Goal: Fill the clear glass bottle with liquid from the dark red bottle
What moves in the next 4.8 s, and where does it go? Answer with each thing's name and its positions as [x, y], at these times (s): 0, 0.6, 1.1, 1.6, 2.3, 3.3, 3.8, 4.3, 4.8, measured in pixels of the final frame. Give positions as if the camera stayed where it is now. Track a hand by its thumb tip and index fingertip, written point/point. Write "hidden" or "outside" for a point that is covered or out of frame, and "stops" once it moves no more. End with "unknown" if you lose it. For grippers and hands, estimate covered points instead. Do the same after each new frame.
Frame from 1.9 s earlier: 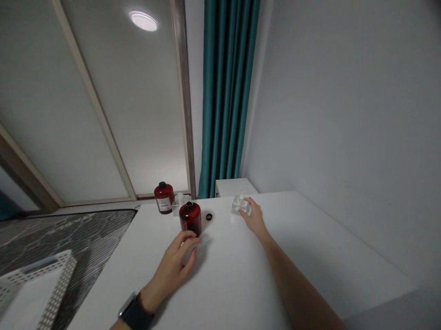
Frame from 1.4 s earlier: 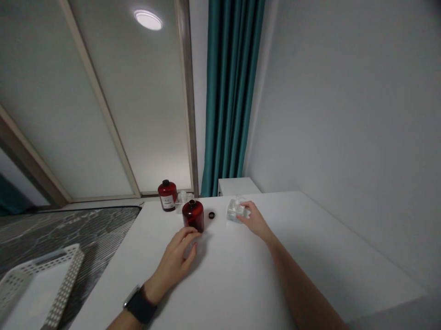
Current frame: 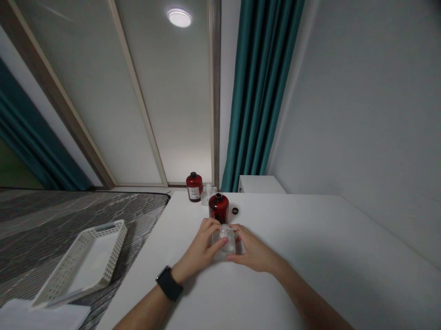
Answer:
left hand: [226, 237]/[228, 235] [227, 235]/[223, 238] [228, 252]/[225, 235] stops
right hand: [228, 260]/[223, 229] [226, 262]/[224, 231] [235, 260]/[230, 233] [232, 241]/[230, 222] [233, 242]/[230, 220] [231, 240]/[231, 215] [231, 242]/[230, 216] [231, 242]/[229, 216] [233, 242]/[226, 224]

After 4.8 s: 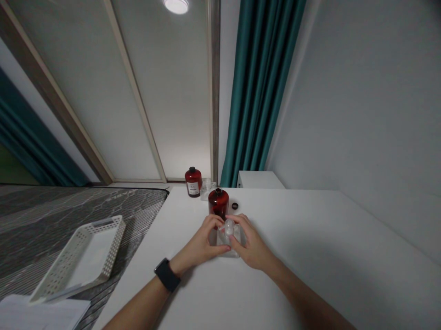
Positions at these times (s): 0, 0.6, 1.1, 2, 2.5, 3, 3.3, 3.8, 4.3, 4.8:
white pump dispenser top: [229, 225] [231, 227] [237, 222] [249, 215] stops
right hand: [232, 237]/[225, 218] [230, 237]/[221, 219] [236, 229]/[233, 208] [243, 219]/[251, 201] [244, 219]/[250, 201] [244, 217]/[250, 199] [244, 217]/[249, 200] [243, 218]/[248, 199] [247, 215]/[254, 198] [245, 216]/[252, 199]

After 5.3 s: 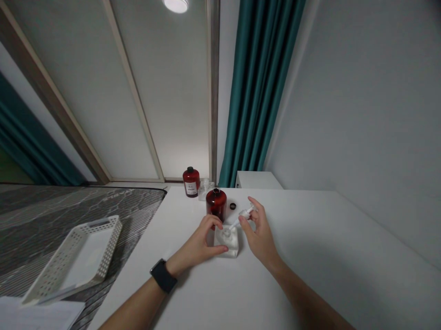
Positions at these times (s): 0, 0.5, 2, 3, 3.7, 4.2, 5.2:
left hand: [227, 248]/[222, 232] [227, 247]/[222, 231] [226, 246]/[223, 231] [226, 245]/[223, 230] [226, 246]/[223, 230] [226, 246]/[223, 230] [206, 218]/[202, 206]
right hand: [242, 217]/[247, 199] [241, 216]/[248, 198] [247, 211]/[247, 200] [251, 216]/[247, 208] [251, 214]/[247, 205] [251, 210]/[248, 202] [224, 259]/[222, 225]

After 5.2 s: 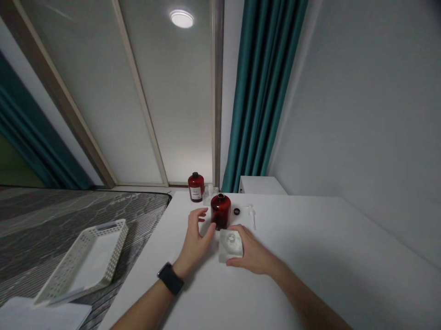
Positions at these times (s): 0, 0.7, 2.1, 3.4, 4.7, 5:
clear square glass bottle: [231, 247] [230, 246] [239, 231] stops
dark red bottle without cap: [220, 212] [220, 212] [214, 229] [213, 231] stops
left hand: [211, 223]/[207, 211] [220, 211]/[222, 189] [222, 230]/[213, 213] [227, 250]/[218, 219] [225, 251]/[222, 222] [224, 248]/[222, 221]
right hand: [229, 265]/[226, 230] [228, 262]/[226, 232] [233, 243]/[237, 219] [233, 240]/[245, 207] [234, 243]/[242, 207] [234, 243]/[240, 208]

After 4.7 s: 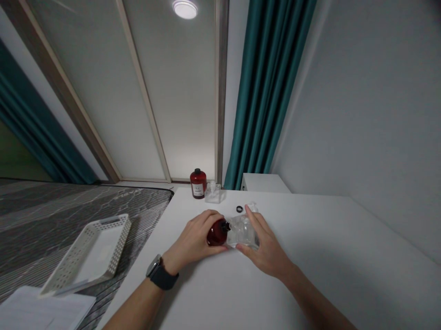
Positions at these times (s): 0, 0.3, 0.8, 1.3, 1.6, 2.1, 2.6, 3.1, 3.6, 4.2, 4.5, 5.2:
left hand: [227, 249]/[225, 220] [226, 246]/[224, 219] [224, 243]/[224, 219] [224, 240]/[224, 218] [224, 240]/[224, 218] [224, 240]/[223, 218] [224, 240]/[224, 220] [226, 240]/[226, 219] stops
right hand: [237, 241]/[245, 205] [237, 242]/[243, 206] [237, 244]/[234, 224] [235, 243]/[233, 223] stops

